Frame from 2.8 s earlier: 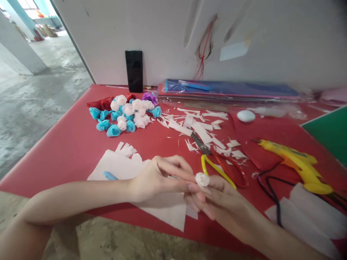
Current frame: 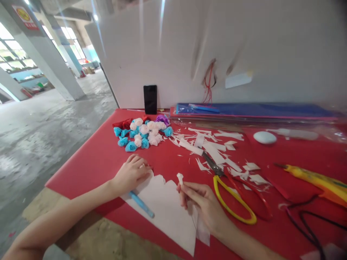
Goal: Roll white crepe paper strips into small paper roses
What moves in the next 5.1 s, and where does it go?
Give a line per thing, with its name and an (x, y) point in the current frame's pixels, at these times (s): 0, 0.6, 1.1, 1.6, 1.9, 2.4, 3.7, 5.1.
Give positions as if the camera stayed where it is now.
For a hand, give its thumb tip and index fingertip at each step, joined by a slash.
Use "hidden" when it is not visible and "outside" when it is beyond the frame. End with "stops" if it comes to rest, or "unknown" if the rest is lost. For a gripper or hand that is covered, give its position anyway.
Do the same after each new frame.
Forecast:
small white paper rose: (180, 178) (181, 178) (183, 178) (183, 178) (183, 178) (183, 178) (214, 178) (206, 194)
left hand: (149, 173)/(153, 171) (150, 173)/(153, 172) (150, 171)/(151, 173) (150, 173)/(152, 173) (151, 171)/(152, 173) (147, 167)/(150, 169) (191, 173)/(201, 173) (197, 201)/(208, 201)
right hand: (180, 182)/(178, 195) (182, 185)/(178, 192) (183, 186)/(181, 196) (183, 185)/(179, 190) (183, 186)/(183, 198) (184, 186)/(185, 201) (205, 183)/(194, 183) (205, 204)/(202, 216)

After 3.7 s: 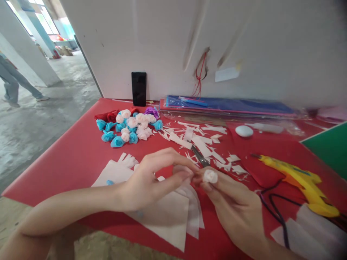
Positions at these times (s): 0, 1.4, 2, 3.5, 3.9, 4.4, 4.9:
small white paper rose: (210, 176) (203, 196) (201, 194) (201, 179) (194, 177) (193, 175) (192, 181)
white crepe paper petal: hidden hidden hidden (188, 171) (191, 174) (192, 172) (196, 175)
left hand: (186, 173)/(199, 173) (193, 203)/(206, 204) (194, 197)/(206, 197) (185, 168)/(192, 172) (189, 174)/(196, 172) (188, 174)/(195, 176) (193, 186)/(198, 178)
right hand: (200, 181)/(189, 184) (203, 208)/(200, 222) (195, 193)/(189, 203) (200, 181)/(192, 179) (198, 183)/(189, 182) (196, 179)/(188, 184) (196, 182)/(190, 187)

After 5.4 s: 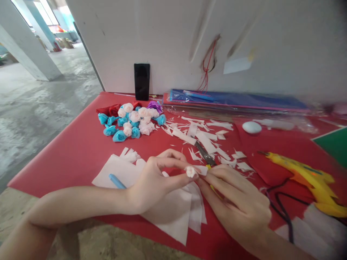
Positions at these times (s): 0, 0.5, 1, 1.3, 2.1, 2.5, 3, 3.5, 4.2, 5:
small white paper rose: (190, 172) (189, 168) (188, 167) (189, 169) (199, 176) (199, 184) (200, 183) (201, 188) (197, 189) (191, 214)
white crepe paper petal: (201, 170) (199, 171) (199, 173) (198, 175) (201, 189) (205, 199) (206, 200) (209, 202) (208, 200) (203, 219)
left hand: (194, 175)/(198, 175) (194, 174)/(197, 173) (195, 173)/(197, 173) (195, 174)/(196, 176) (198, 180)/(205, 179) (201, 195)/(208, 190) (201, 197)/(205, 192) (206, 205)/(197, 198) (201, 210)/(196, 197) (197, 194)/(196, 204)
right hand: (199, 175)/(199, 184) (209, 173)/(197, 167) (198, 177)/(193, 182) (199, 178)/(198, 186) (197, 184)/(203, 213) (198, 196)/(200, 221) (202, 195)/(197, 219) (195, 198)/(196, 216) (189, 196)/(193, 224) (223, 220)/(189, 209)

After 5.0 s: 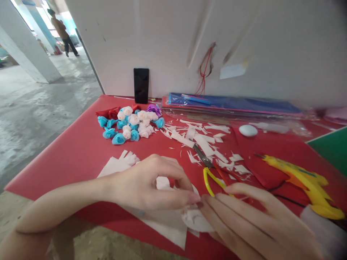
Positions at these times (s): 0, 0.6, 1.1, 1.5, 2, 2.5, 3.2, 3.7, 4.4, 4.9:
small white paper rose: (189, 216) (183, 216) (187, 221) (184, 223) (199, 195) (200, 180) (203, 185) (202, 187) (201, 189) (200, 189)
white crepe paper petal: (201, 222) (188, 217) (200, 225) (197, 226) (207, 201) (205, 185) (207, 191) (209, 198) (208, 204) (207, 202)
left hand: (195, 197)/(194, 207) (179, 204)/(179, 211) (193, 210)/(191, 214) (191, 216)/(191, 208) (197, 210)/(211, 205) (199, 186)/(194, 187) (203, 191)/(194, 183) (200, 192)/(199, 190) (193, 189)/(197, 194) (199, 194)/(199, 198)
right hand: (220, 222)/(187, 211) (208, 212)/(186, 207) (221, 209)/(188, 212) (208, 204)/(190, 211) (195, 201)/(196, 222) (192, 192)/(190, 208) (189, 193)/(188, 214) (198, 190)/(196, 216) (199, 200)/(198, 222) (197, 203)/(199, 233)

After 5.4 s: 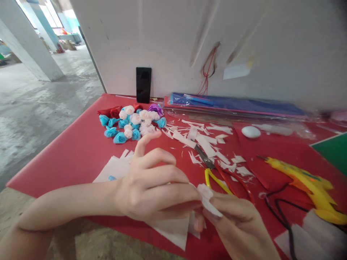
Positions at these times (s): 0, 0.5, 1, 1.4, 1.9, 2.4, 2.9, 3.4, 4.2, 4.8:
small white paper rose: (205, 192) (201, 193) (198, 208) (197, 215) (196, 216) (190, 210) (190, 208) (191, 203) (189, 202) (192, 203)
white crepe paper petal: (211, 207) (207, 207) (206, 220) (205, 226) (205, 226) (202, 216) (200, 212) (198, 206) (198, 203) (196, 204)
left hand: (199, 192)/(197, 195) (201, 197)/(194, 198) (192, 199)/(202, 192) (189, 209)/(211, 200) (191, 215)/(214, 203) (189, 209)/(214, 208) (193, 206)/(209, 204) (190, 200)/(207, 194) (195, 201)/(210, 198) (196, 206)/(211, 200)
right hand: (195, 205)/(196, 233) (203, 202)/(197, 221) (204, 218)/(194, 218) (204, 222)/(192, 224) (211, 221)/(199, 221) (205, 208)/(194, 215) (208, 214)/(199, 219) (207, 207)/(195, 209) (194, 199)/(192, 210) (197, 200)/(202, 208)

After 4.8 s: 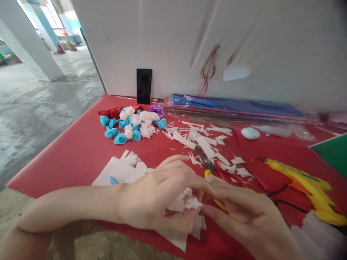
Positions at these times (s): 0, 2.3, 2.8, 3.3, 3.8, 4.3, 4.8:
small white paper rose: (192, 204) (187, 187) (200, 184) (219, 191) hidden hidden hidden
white crepe paper petal: (196, 205) (189, 190) (201, 187) (221, 194) hidden hidden hidden
right hand: (198, 201)/(202, 209) (194, 195)/(192, 191) (210, 200)/(209, 190) (235, 213)/(225, 199) (235, 213)/(221, 216) (221, 216)/(214, 210) (214, 219)/(215, 214)

